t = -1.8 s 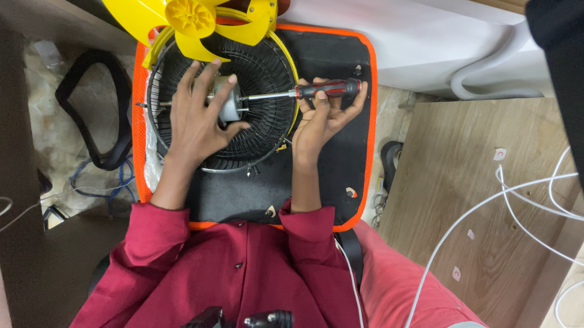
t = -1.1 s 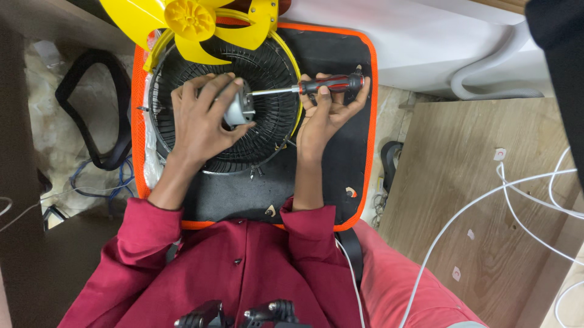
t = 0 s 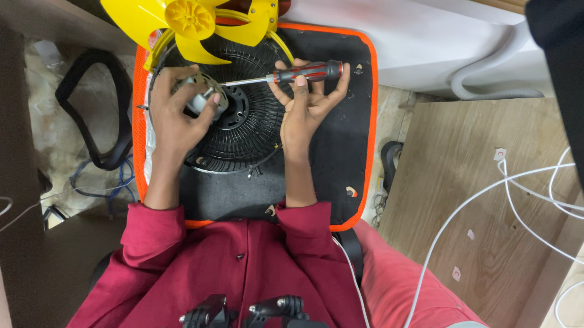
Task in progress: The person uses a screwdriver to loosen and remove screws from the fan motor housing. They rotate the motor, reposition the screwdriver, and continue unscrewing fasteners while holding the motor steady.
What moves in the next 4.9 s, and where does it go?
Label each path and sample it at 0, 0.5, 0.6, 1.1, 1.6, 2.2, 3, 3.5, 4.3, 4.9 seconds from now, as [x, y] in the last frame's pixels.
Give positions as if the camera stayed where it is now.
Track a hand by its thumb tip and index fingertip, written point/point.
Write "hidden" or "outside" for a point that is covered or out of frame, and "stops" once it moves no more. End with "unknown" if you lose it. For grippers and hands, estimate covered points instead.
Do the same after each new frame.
red and black screwdriver: [287, 76] [287, 81] [283, 81] [282, 78] [276, 69] [269, 71] [264, 70] [264, 56] [262, 61] [256, 58]
silver cylindrical fan motor: [204, 97] [203, 103] [203, 103] [202, 104] [206, 106] [205, 105] [200, 106] [203, 105] [200, 107] [198, 107]
left hand: [215, 97]/[205, 89] [217, 106]/[215, 94] [218, 107]/[215, 93] [217, 109]/[214, 97] [226, 114]/[220, 104] [220, 108]/[217, 100] [209, 107]/[204, 96] [214, 100]/[207, 95] [212, 104]/[205, 98] [209, 101]/[202, 94]
right hand: [300, 79]/[345, 64] [302, 82]/[344, 64] [299, 81]/[341, 63] [297, 80]/[343, 54] [285, 68]/[334, 30] [271, 68]/[329, 34] [278, 72]/[320, 36] [277, 54]/[317, 11] [273, 52]/[315, 12] [261, 50]/[311, 15]

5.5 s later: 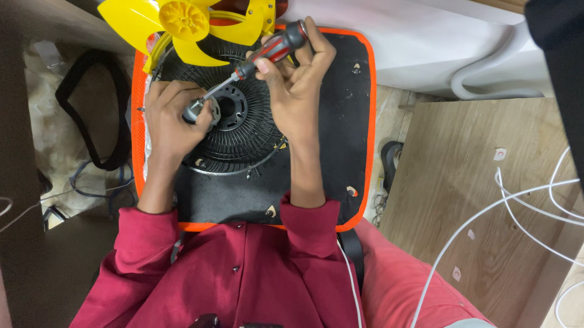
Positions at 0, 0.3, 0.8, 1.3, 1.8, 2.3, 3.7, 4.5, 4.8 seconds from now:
red and black screwdriver: [255, 63] [249, 58] [252, 64] [258, 69] [245, 59] [240, 71] [247, 66] [243, 66] [242, 67]
left hand: [207, 105]/[202, 97] [205, 102]/[200, 97] [208, 107]/[202, 99] [208, 105]/[202, 98] [206, 106]/[199, 98] [200, 102]/[193, 100] stops
right hand: [259, 60]/[308, 20] [252, 50]/[302, 14] [256, 59]/[306, 25] [272, 65]/[317, 36] [251, 65]/[294, 18] [243, 76]/[289, 45] [260, 63]/[303, 26] [243, 61]/[297, 27] [242, 66]/[295, 33]

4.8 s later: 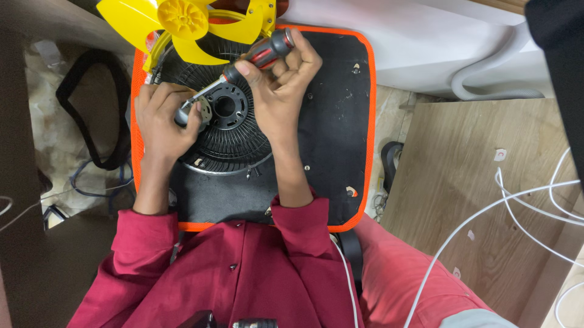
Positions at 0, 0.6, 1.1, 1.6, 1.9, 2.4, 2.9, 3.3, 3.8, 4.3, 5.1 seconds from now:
red and black screwdriver: [241, 67] [240, 63] [241, 62] [239, 60] [255, 73] [249, 112] [240, 119] stops
left hand: [198, 106]/[191, 103] [197, 106]/[191, 102] [198, 107]/[192, 100] [197, 106]/[191, 102] [197, 107]/[191, 100] [197, 107]/[191, 99] [198, 113]/[176, 85] [211, 136]/[163, 89] [216, 133]/[181, 93] [163, 105]/[181, 88] [167, 108]/[183, 94]
right hand: [241, 66]/[294, 33] [242, 63]/[292, 30] [243, 62]/[292, 26] [242, 61]/[293, 20] [265, 67]/[309, 44] [241, 94]/[260, 61] [206, 103]/[212, 91] [187, 118]/[195, 115] [205, 118]/[206, 116] [201, 113]/[209, 113] [205, 121]/[216, 127]

